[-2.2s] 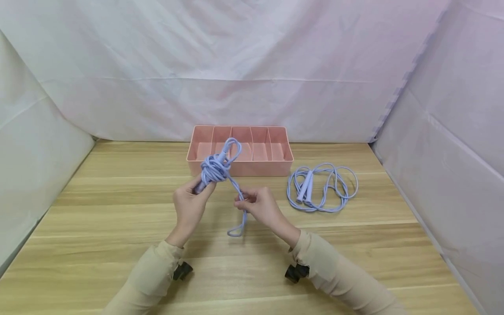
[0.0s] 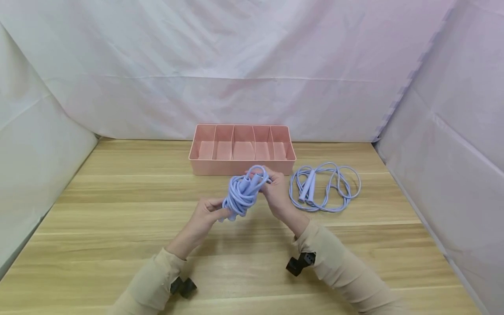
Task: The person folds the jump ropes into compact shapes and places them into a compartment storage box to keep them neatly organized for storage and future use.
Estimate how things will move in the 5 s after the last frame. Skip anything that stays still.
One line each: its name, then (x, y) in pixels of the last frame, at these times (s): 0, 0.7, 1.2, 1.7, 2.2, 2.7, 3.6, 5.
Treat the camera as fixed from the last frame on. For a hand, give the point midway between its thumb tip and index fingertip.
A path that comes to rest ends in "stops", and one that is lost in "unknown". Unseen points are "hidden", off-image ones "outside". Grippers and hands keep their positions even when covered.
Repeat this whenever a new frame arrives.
light blue jump rope: (242, 193) (233, 182) (234, 184) (234, 185) (237, 187) (236, 187) (234, 174) (236, 176)
left hand: (234, 209) (231, 198) (232, 200) (233, 201) (231, 203) (234, 202) (233, 190) (232, 192)
right hand: (249, 175) (249, 173) (250, 175) (250, 169) (252, 172) (249, 175) (243, 166) (250, 162)

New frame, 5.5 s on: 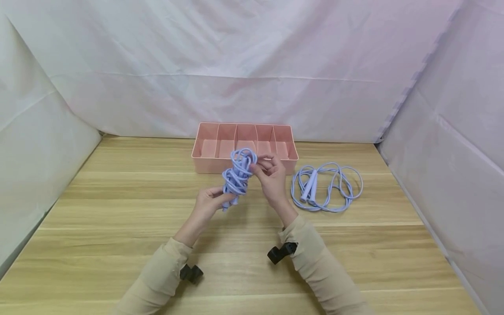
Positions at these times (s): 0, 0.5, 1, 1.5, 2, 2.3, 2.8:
light blue jump rope: (238, 177) (236, 178) (235, 182) (232, 176) (236, 164) (242, 155) (245, 143)
left hand: (235, 193) (233, 192) (232, 195) (231, 192) (234, 178) (240, 169) (241, 159)

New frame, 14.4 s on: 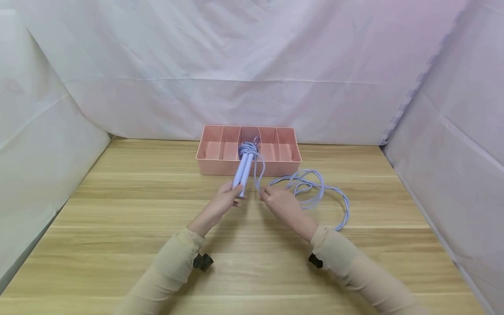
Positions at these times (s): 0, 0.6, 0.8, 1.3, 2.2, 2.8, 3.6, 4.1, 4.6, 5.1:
light blue jump rope: (261, 179) (268, 183) (263, 182) (264, 169) (268, 178) (271, 209) (252, 179) (241, 173) (228, 170) (206, 160)
left hand: (244, 188) (250, 203) (244, 195) (239, 177) (243, 195) (251, 214) (245, 184) (234, 178) (220, 172) (201, 162)
right hand: (261, 197) (261, 204) (265, 198) (272, 180) (253, 200) (254, 203) (251, 181) (248, 183) (256, 188) (269, 194)

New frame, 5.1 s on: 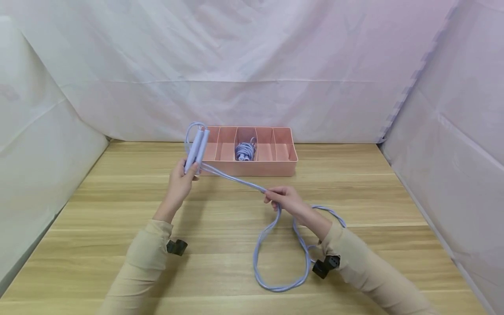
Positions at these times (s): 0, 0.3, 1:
light blue jump rope: (202, 161) (214, 169) (253, 209)
left hand: (197, 163) (205, 174) (239, 215)
right hand: (266, 193) (266, 192) (252, 183)

